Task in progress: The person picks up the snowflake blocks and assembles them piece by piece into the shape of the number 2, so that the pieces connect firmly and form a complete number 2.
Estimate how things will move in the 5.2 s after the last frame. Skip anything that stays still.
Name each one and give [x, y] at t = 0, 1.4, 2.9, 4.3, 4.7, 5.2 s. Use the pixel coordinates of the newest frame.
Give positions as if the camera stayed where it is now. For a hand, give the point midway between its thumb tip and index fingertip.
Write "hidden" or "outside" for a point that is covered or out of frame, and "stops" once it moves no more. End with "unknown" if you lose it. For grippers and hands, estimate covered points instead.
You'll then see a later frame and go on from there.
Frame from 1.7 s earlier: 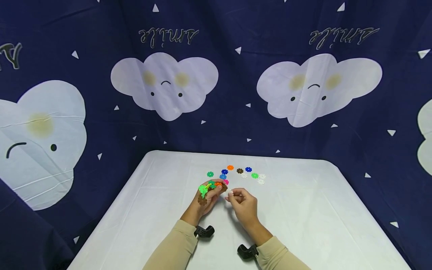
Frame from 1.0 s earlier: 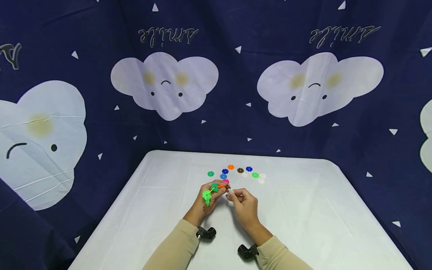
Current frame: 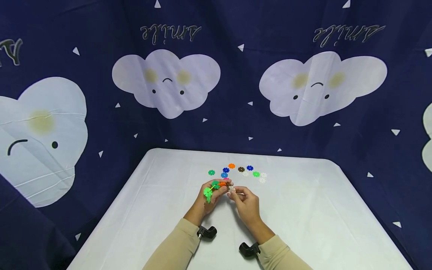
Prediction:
white snowflake block: [262, 179] [261, 180] [234, 192] stops
right hand: [232, 192] [261, 182] [236, 193] [235, 194] [238, 190] [262, 180]

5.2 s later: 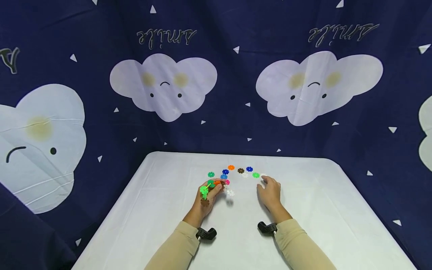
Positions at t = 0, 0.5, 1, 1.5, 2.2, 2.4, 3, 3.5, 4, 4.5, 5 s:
white snowflake block: [263, 175] [262, 175] [261, 180] [251, 187] [236, 198] [235, 198] [236, 197] [236, 196] [236, 196] [236, 197] [236, 193]
right hand: [261, 181] [264, 176] [262, 180] [252, 187] [238, 198] [239, 198] stops

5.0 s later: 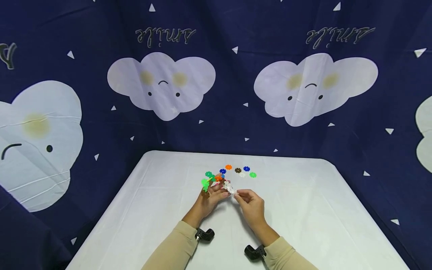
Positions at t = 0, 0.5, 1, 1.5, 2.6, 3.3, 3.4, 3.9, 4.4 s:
multicolored snowflake block assembly: [215, 180] [213, 179] [208, 178] [209, 178] [209, 178] [208, 178] [208, 178] stops
white snowflake block: [229, 187] [227, 188] [222, 185] [222, 185] [223, 185] [222, 185] [221, 184] stops
white snowflake block: [234, 192] [232, 193] [227, 189] [226, 190] [227, 189] [226, 188] stops
white snowflake block: [242, 175] [242, 175] [242, 175] [242, 175] [241, 176] [239, 183] [237, 184] [230, 191] [228, 191]
left hand: [225, 184] [222, 183] [218, 180] [218, 180] [218, 180] [218, 180] [216, 179] stops
right hand: [237, 194] [234, 195] [241, 188] [244, 183] [241, 177] [239, 182] [238, 184] [232, 192] [230, 193]

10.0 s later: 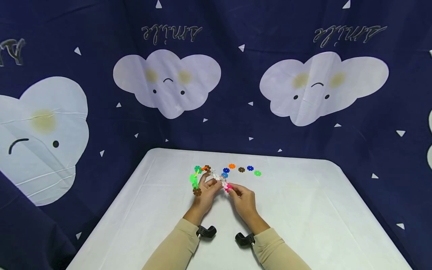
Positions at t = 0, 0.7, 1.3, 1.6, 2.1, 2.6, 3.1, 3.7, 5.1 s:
multicolored snowflake block assembly: [207, 171] [202, 170] [201, 169] [201, 170] [200, 169] [201, 169] [200, 172] [203, 167] [222, 163]
pink snowflake block: [229, 187] [225, 185] [223, 184] [223, 184] [222, 183] [222, 183] [223, 182] [223, 183] [221, 192]
pink snowflake block: hidden hidden hidden [229, 190] [228, 188] [227, 187] [227, 186] [225, 188] [219, 195]
left hand: [217, 178] [213, 176] [211, 176] [211, 176] [210, 175] [211, 175] [211, 176] [214, 176] [223, 192]
right hand: [229, 187] [229, 191] [226, 187] [227, 191] [229, 188] [228, 188] [228, 187] [227, 190] [239, 187]

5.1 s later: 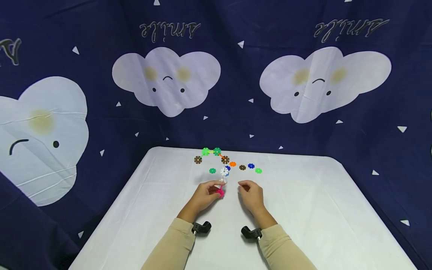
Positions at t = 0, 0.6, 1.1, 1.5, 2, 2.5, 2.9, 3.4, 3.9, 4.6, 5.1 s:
multicolored snowflake block assembly: [222, 161] [221, 161] [222, 161] [223, 161] [225, 162] [225, 163] [228, 165] [230, 168] [227, 164] [222, 162] [222, 162]
light green snowflake block: [259, 170] [258, 170] [252, 180] [238, 185] [230, 191] [229, 192] [229, 195] [229, 197] [228, 192] [222, 189] [222, 190]
right hand: [239, 185] [256, 173] [251, 181] [238, 186] [231, 192] [231, 194] [230, 196] [230, 197] [231, 192] [230, 184] [223, 181]

